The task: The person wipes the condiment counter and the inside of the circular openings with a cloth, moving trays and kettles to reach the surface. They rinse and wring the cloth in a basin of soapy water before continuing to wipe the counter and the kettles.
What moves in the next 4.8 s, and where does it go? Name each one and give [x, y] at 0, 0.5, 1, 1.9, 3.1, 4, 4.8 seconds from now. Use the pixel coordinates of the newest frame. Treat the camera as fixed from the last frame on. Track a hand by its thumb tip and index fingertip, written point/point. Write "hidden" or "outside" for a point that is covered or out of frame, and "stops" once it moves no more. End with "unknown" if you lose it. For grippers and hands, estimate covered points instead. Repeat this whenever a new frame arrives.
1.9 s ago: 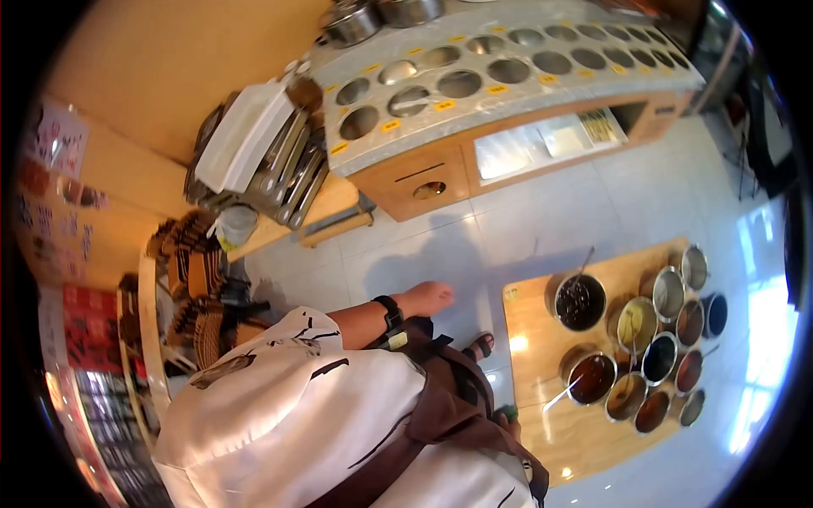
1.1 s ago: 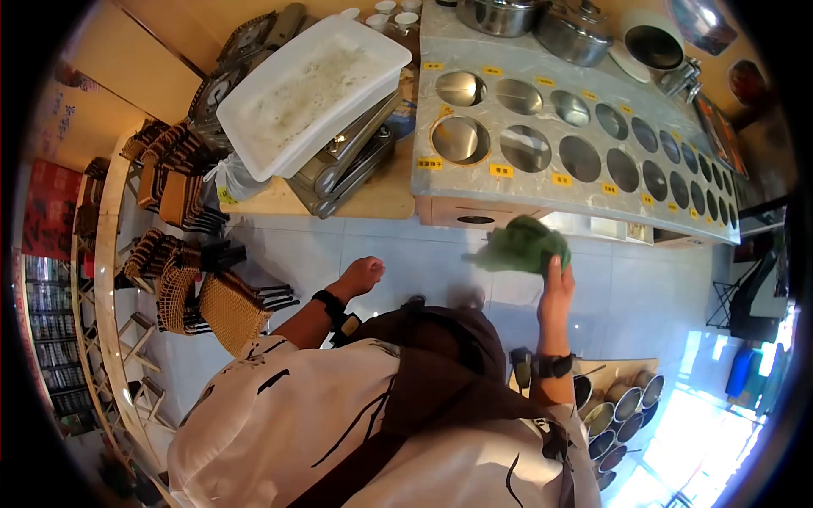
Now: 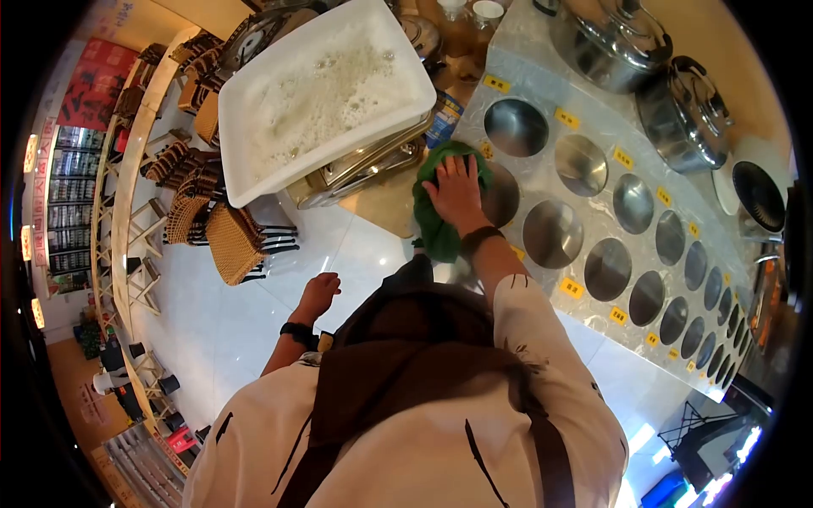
green cleaning cloth: [445, 190] [515, 164] [507, 212] [507, 245] [449, 156] [565, 239] [549, 166]
left hand: [337, 277]/[337, 275] [336, 251]/[336, 251] [357, 247]/[357, 244] [393, 255]/[390, 248] [336, 255]/[335, 250] [333, 254]/[334, 251] [314, 287]/[311, 284]
right hand: [426, 179]/[442, 159] [505, 173]/[519, 158] [490, 232]/[502, 210] [522, 282]/[517, 272] [451, 161]/[455, 149] [563, 236]/[578, 236] [542, 173]/[559, 166]

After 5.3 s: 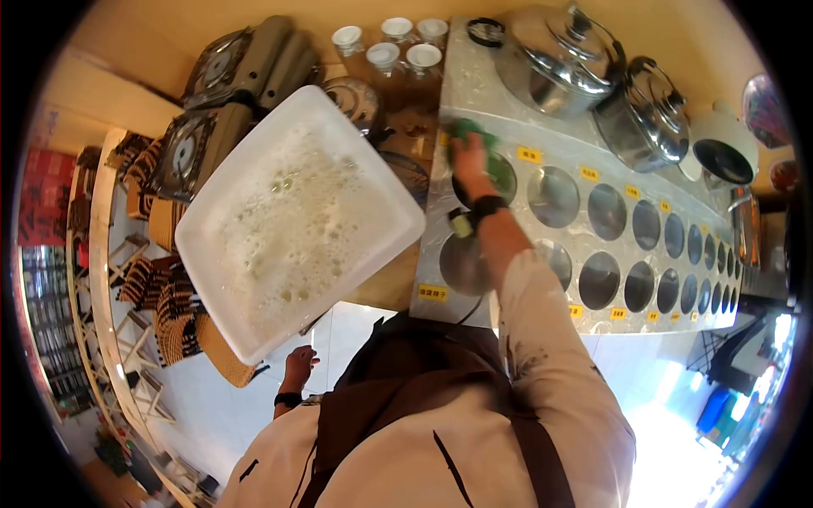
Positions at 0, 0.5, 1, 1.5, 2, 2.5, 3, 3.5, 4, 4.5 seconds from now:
green cleaning cloth: [470, 137] [478, 144] [618, 188] [676, 209] [615, 189] [590, 243] [621, 309] [587, 313] [652, 316] [690, 313]
left hand: [311, 348]/[314, 348] [352, 361]/[351, 356] [418, 334]/[411, 330] [436, 337]/[426, 333] [430, 339]/[420, 335] [413, 324]/[406, 320] [411, 315]/[404, 322] [412, 311]/[402, 319] [418, 331]/[410, 334] [507, 339]/[497, 335]
right hand: [452, 146]/[453, 134] [494, 148]/[506, 136] [639, 185]/[640, 184] [690, 211]/[685, 208] [588, 185]/[587, 172] [568, 276]/[565, 260] [640, 295]/[632, 291] [576, 336]/[585, 317] [644, 330]/[658, 317] [683, 319]/[693, 314]

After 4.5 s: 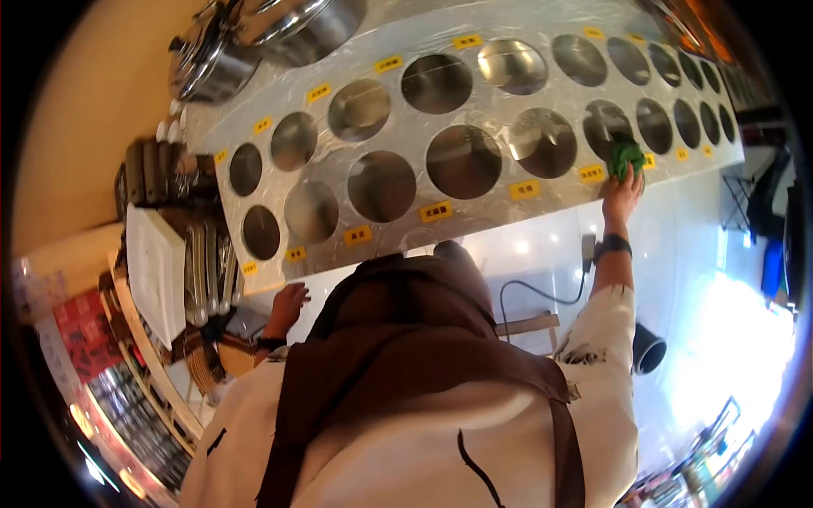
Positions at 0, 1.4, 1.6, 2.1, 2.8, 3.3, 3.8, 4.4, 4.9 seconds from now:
green cleaning cloth: [625, 159] [438, 98] [484, 94] [495, 130] [424, 117] [426, 55] [561, 32] [649, 80] [588, 66]
left hand: [302, 286]/[304, 284] [301, 281]/[308, 286] [302, 279]/[309, 286] [312, 276]/[314, 283] [331, 282]/[330, 279] [359, 283]/[363, 288] [380, 246]/[378, 250] [382, 242]/[378, 244] [401, 214]/[402, 221]
right hand: [616, 172]/[630, 158] [453, 105]/[461, 85] [497, 109]/[509, 91] [502, 151]/[514, 133] [416, 121]/[402, 105] [432, 52]/[414, 43] [572, 36]/[558, 23] [664, 82]/[660, 74] [581, 97]/[578, 70]

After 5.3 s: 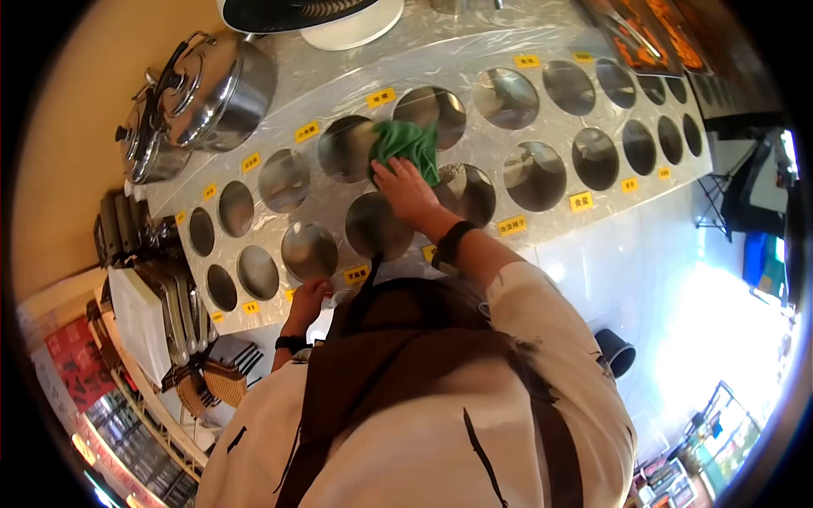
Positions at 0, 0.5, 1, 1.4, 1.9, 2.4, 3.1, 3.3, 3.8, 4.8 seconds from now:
green cleaning cloth: [405, 150] [564, 215] [588, 279] [581, 208] [627, 176] [637, 171] [575, 161] [599, 177] [575, 177] [603, 175]
left hand: [324, 283]/[329, 282] [325, 276]/[328, 274] [338, 259]/[340, 256] [338, 265]/[337, 260] [422, 290]/[414, 297] [446, 277]/[441, 279] [445, 281]/[447, 279] [444, 281]/[447, 279] [445, 275]/[447, 281] [425, 287]/[425, 286]
right hand: [395, 189]/[381, 169] [543, 255]/[549, 238] [599, 284]/[611, 269] [554, 213]/[565, 190] [638, 184]/[641, 164] [632, 191]/[641, 172] [580, 178]/[582, 179] [622, 192]/[615, 177] [574, 175]/[571, 165] [612, 158]/[617, 156]

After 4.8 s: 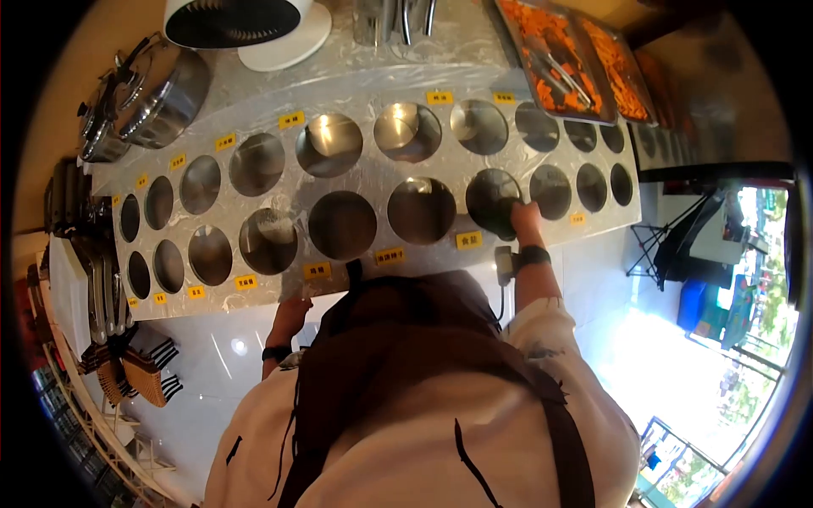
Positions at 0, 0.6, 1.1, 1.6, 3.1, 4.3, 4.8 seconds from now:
green cleaning cloth: [504, 216] [463, 96] [495, 101] hidden [609, 216] [612, 153] [622, 193]
left hand: [308, 304]/[309, 303] [330, 304]/[331, 301] [376, 289]/[370, 287] [427, 264]/[416, 261] [456, 239]/[452, 243] [479, 244]/[465, 238] [521, 238]/[507, 235]
right hand: [516, 201]/[524, 199] [436, 99]/[440, 80] [514, 94]/[507, 81] [556, 110]/[557, 105] [595, 217]/[604, 207] [604, 143]/[608, 134] [616, 205]/[618, 193]

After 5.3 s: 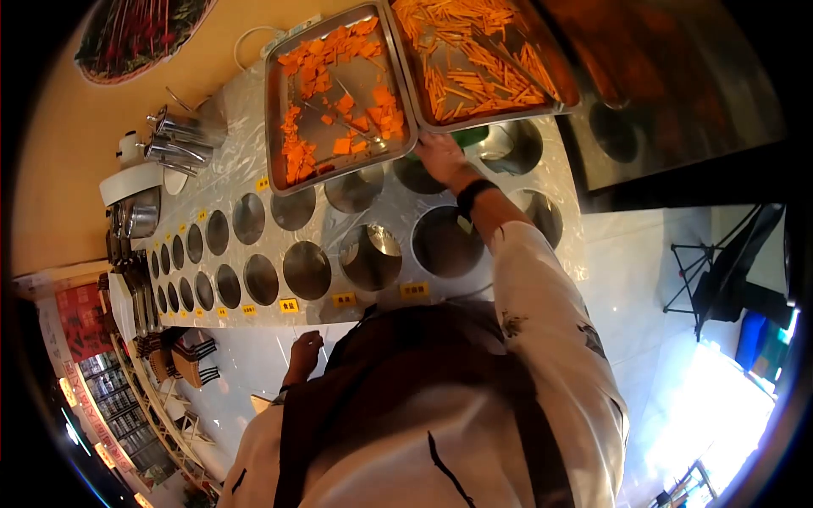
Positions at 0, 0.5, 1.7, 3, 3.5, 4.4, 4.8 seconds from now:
green cleaning cloth: [462, 137] [504, 145] [354, 291] [198, 318] [184, 318] [182, 333] [194, 320]
left hand: [319, 334]/[319, 332] [321, 337]/[321, 333] [318, 410]/[319, 406] [271, 410]/[276, 410] [243, 408]/[248, 408] [228, 395]/[232, 395] [229, 397]/[233, 397]
right hand: [419, 140]/[413, 124] [516, 132]/[520, 128] [353, 289]/[351, 271] [209, 336]/[198, 337] [173, 308]/[175, 303] [180, 337]/[179, 330] [185, 317]/[180, 311]

